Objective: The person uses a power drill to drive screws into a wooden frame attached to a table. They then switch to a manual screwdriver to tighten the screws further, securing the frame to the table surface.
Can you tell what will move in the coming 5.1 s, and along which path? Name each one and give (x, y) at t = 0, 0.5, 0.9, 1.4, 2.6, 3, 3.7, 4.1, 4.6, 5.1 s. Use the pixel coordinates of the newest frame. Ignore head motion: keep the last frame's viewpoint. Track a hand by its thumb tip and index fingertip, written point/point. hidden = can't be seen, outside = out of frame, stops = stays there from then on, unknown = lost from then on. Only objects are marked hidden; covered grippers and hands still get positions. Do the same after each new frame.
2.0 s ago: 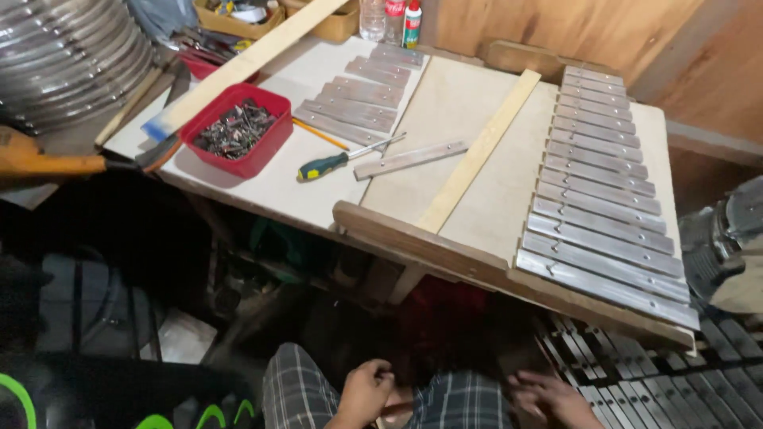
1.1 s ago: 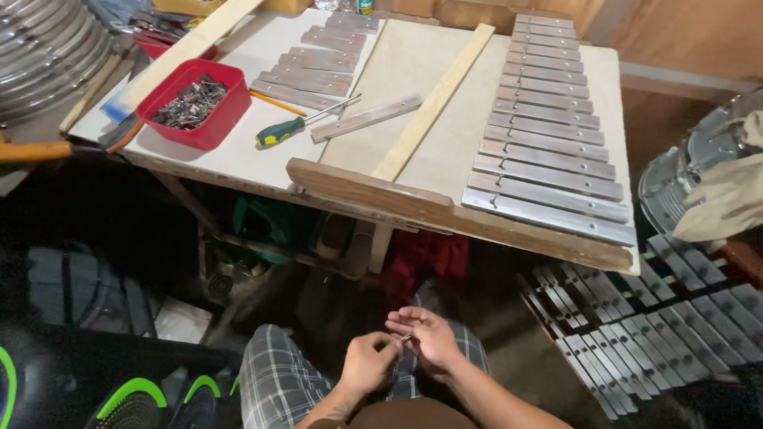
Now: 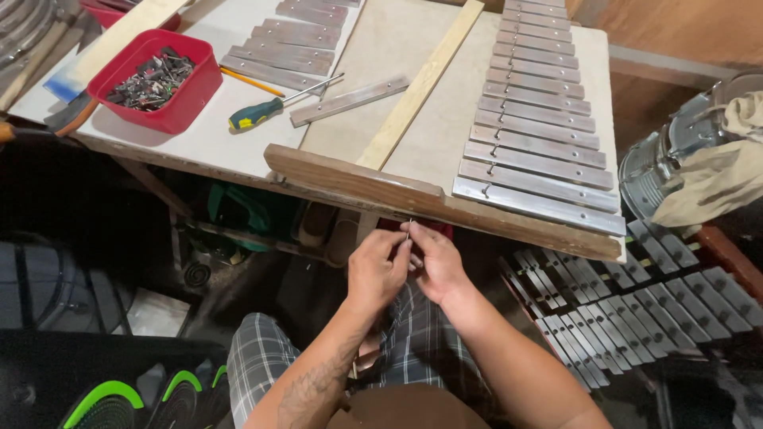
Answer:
green and yellow screwdriver: (280, 104) (280, 104) (280, 104) (280, 104) (241, 144) (364, 322) (375, 315) stops
small metal screw: (409, 230) (407, 221) (409, 216) stops
left hand: (408, 242)/(408, 236) (406, 227)/(404, 225) (408, 225)/(405, 220) (404, 229)/(405, 221) (256, 183)/(248, 170) (365, 359)/(368, 334) (372, 350)/(380, 325) (374, 347)/(383, 334) (376, 350)/(359, 314) (347, 350)/(374, 345)
right hand: (413, 226)/(404, 226) (409, 221)/(414, 233) (412, 217)/(420, 232) (406, 215)/(418, 231) (408, 232)/(400, 233) (394, 254)/(386, 248) (399, 242)/(394, 233) (399, 242)/(394, 233) (395, 244)/(395, 252) (393, 247)/(387, 253)

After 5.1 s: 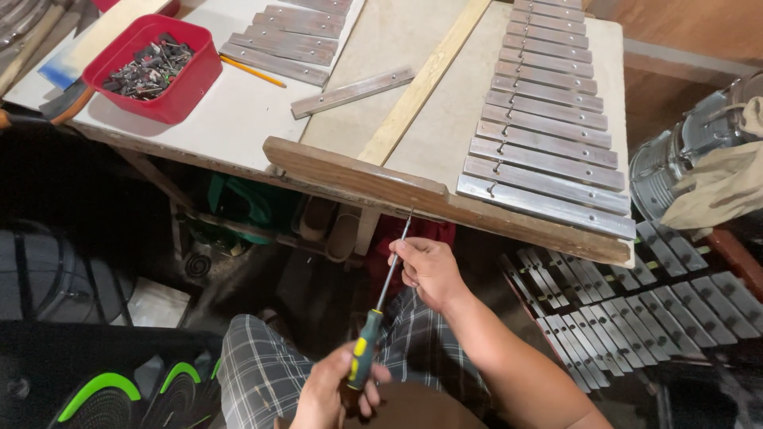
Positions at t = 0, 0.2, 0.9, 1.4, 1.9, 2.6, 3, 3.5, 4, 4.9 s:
left hand: (347, 348)/(374, 343) (369, 364)/(368, 341) (353, 350)/(374, 344) (338, 341)/(363, 332) (354, 343)/(360, 337) (349, 339)/(391, 353) (366, 354)/(347, 328) (347, 353)/(373, 365) (392, 373)/(354, 341) (367, 367)/(357, 333)
right hand: (396, 244)/(390, 250) (401, 243)/(388, 244) (401, 239)/(391, 243) (404, 235)/(393, 236) (406, 230)/(394, 231) (409, 225)/(397, 227) (405, 231)/(391, 235) (400, 238)/(389, 240) (394, 243)/(391, 259) (401, 234)/(387, 241)

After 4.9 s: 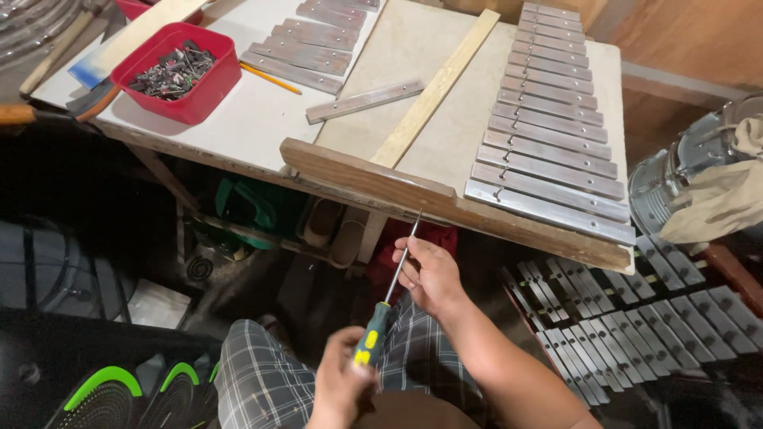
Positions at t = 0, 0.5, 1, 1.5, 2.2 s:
left hand: (373, 369)/(363, 335) (386, 361)/(356, 352) (379, 360)/(359, 349) (380, 362)/(357, 356) (369, 361)/(355, 346)
right hand: (409, 238)/(395, 245) (413, 231)/(399, 238) (417, 223)/(402, 228) (417, 220)/(404, 225) (413, 228)/(397, 239)

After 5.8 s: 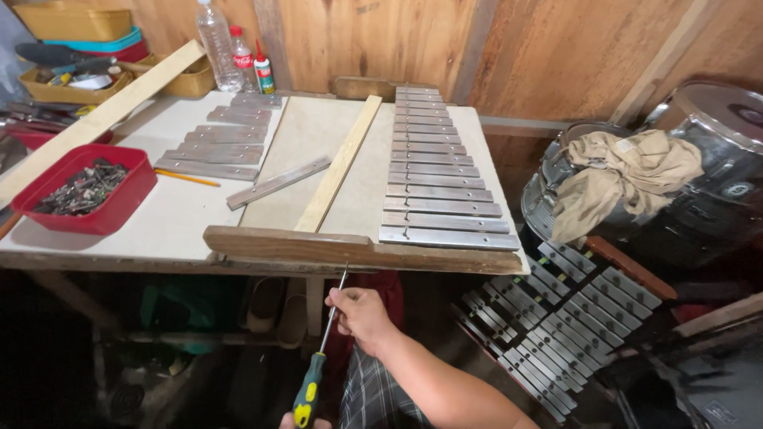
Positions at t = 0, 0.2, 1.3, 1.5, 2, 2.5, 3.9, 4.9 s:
right hand: (332, 289)/(328, 304) (335, 288)/(326, 302) (345, 283)/(333, 289) (345, 282)/(334, 287) (334, 247)/(344, 241) (323, 239)/(355, 245) (324, 241)/(346, 244) (326, 242)/(350, 249)

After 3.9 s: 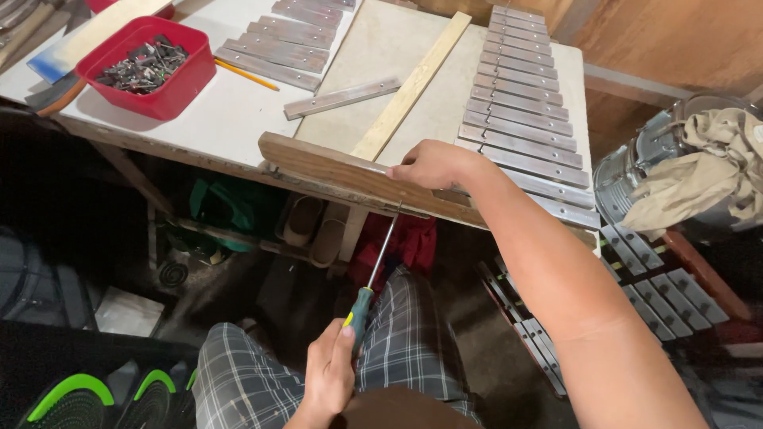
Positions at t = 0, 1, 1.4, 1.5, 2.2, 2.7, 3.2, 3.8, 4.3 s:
green and yellow screwdriver: (366, 290) (363, 290) (370, 291) (370, 292) (363, 287) (370, 288) (347, 297) (342, 313) (346, 320)
left hand: (346, 325)/(358, 350) (354, 329)/(345, 319) (370, 338)/(352, 324) (368, 338)/(350, 319) (356, 329)/(338, 319) (361, 333)/(357, 323) (342, 345)/(326, 320) (314, 338)/(319, 330) (319, 346)/(322, 338)
right hand: (387, 173)/(407, 181) (389, 174)/(411, 187) (389, 175)/(409, 188) (388, 175)/(407, 188) (388, 174)/(410, 187) (388, 175)/(415, 184) (414, 156)/(409, 155) (435, 302)/(421, 296) (447, 355)/(430, 327)

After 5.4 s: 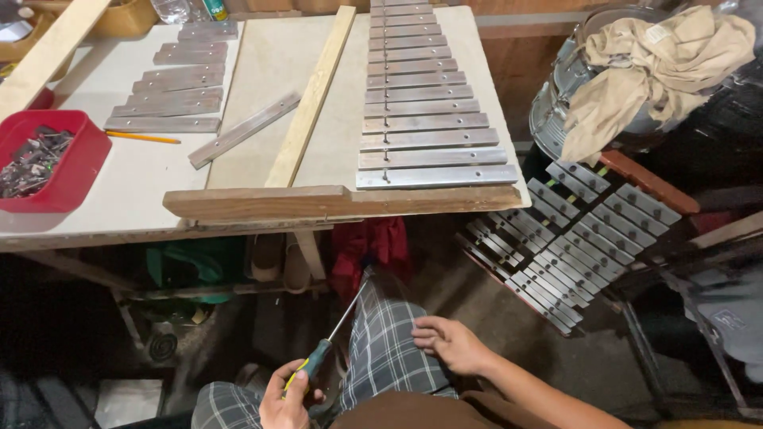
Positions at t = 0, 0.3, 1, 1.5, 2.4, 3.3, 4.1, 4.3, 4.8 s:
green and yellow screwdriver: (327, 342) (342, 344) (376, 361) (364, 355) (315, 342) (308, 340) (312, 325) (313, 323) (303, 319)
left hand: (301, 372)/(304, 363) (331, 391)/(334, 354) (363, 386)/(358, 374) (365, 378)/(352, 366) (324, 385)/(303, 350) (298, 382)/(320, 353) (307, 364)/(312, 337) (309, 360)/(313, 333) (310, 358)/(288, 331)
right hand: (433, 340)/(417, 323) (405, 337)/(397, 328) (364, 374)/(355, 341) (368, 374)/(366, 377) (331, 228)/(323, 233) (333, 229)/(324, 234) (329, 220)/(318, 226) (330, 218)/(320, 225) (323, 256)/(322, 276)

